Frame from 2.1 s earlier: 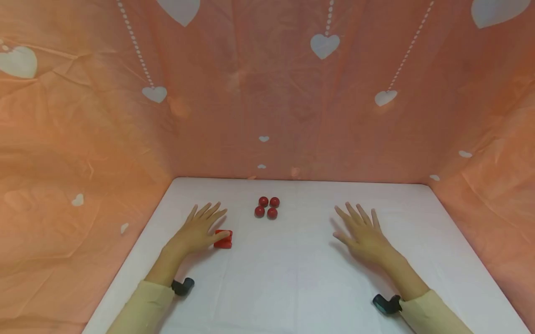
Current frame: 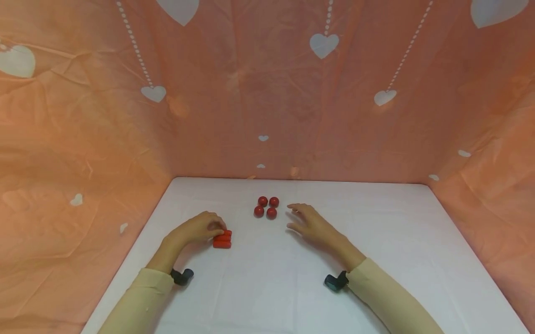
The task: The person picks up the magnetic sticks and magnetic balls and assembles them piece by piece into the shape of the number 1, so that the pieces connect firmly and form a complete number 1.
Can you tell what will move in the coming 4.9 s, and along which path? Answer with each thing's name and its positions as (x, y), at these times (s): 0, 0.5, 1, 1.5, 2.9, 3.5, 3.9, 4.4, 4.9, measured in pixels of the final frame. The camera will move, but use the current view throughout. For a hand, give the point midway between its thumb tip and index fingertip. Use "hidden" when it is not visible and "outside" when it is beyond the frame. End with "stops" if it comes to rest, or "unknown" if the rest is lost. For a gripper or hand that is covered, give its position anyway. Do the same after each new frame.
red magnetic stick: (224, 233) (224, 232) (228, 230) (233, 228) (257, 225) (266, 225) (272, 222) (278, 223) (283, 222)
red magnetic ball: (272, 213) (272, 213) (272, 213) (272, 213) (279, 211) (290, 210) stops
left hand: (220, 234) (220, 233) (224, 231) (230, 230) (254, 226) (264, 226) (270, 224) (277, 224) (281, 223)
right hand: (284, 216) (279, 214) (273, 214) (270, 213) (275, 212) (286, 211) stops

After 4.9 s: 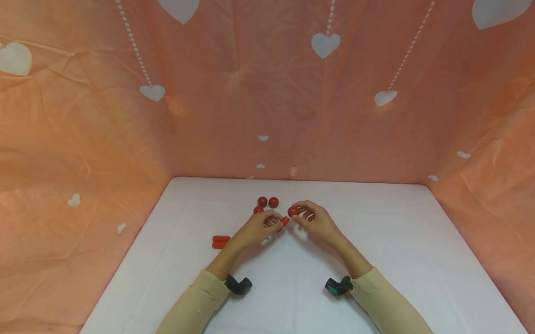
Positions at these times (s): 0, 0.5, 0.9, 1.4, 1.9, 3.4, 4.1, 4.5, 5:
red magnetic ball: (258, 211) (258, 211) (258, 211) (258, 211) (258, 210) (264, 214) (276, 221) (275, 228) (277, 235)
left hand: (281, 224) (281, 226) (281, 228) (266, 216) (257, 211) (262, 214) (273, 222) (272, 230) (274, 237)

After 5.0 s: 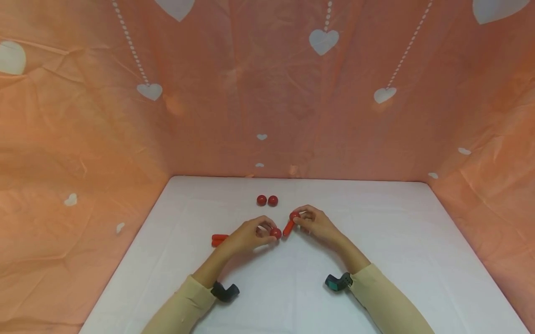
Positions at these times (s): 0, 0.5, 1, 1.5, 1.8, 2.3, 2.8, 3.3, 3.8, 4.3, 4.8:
right hand: (290, 218) (290, 217) (290, 217) (290, 217) (290, 217) (290, 215) (290, 214) (285, 222) (281, 231) stops

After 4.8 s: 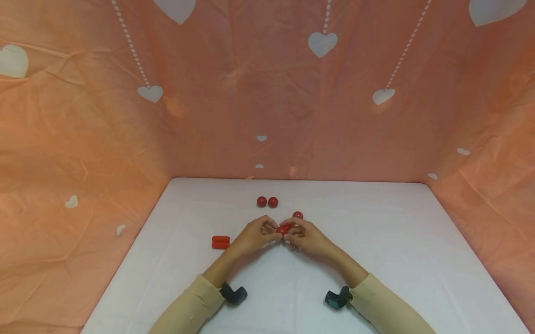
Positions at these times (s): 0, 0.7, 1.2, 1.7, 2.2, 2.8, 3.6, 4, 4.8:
red magnetic stick: (221, 238) (221, 238) (221, 238) (221, 238) (221, 238) (221, 239) (232, 230) (241, 230) (257, 233)
left hand: (276, 233) (270, 233) (251, 231) (233, 228) (222, 236) (218, 239) (229, 232) (238, 232) (256, 234)

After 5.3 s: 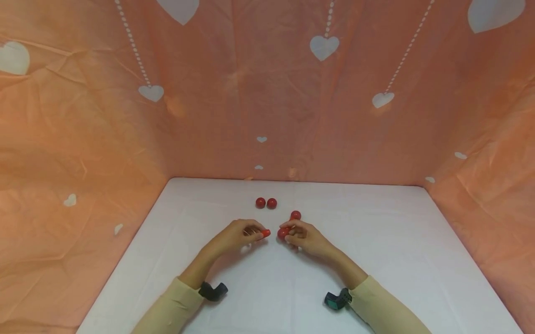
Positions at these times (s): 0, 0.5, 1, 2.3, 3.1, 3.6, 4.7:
red magnetic stick: (263, 235) (267, 237) (271, 239) (274, 244) stops
left hand: (262, 236) (266, 239) (270, 241) stops

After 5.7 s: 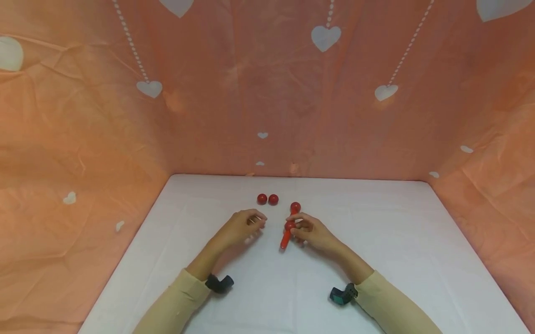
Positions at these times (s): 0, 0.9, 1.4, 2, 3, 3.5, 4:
red magnetic ball: (262, 199) (262, 199) (262, 199) (263, 199) (261, 199) (264, 206) (267, 216)
left hand: (262, 222) (259, 202) (260, 196) (260, 198) (258, 199) (261, 205) (265, 217)

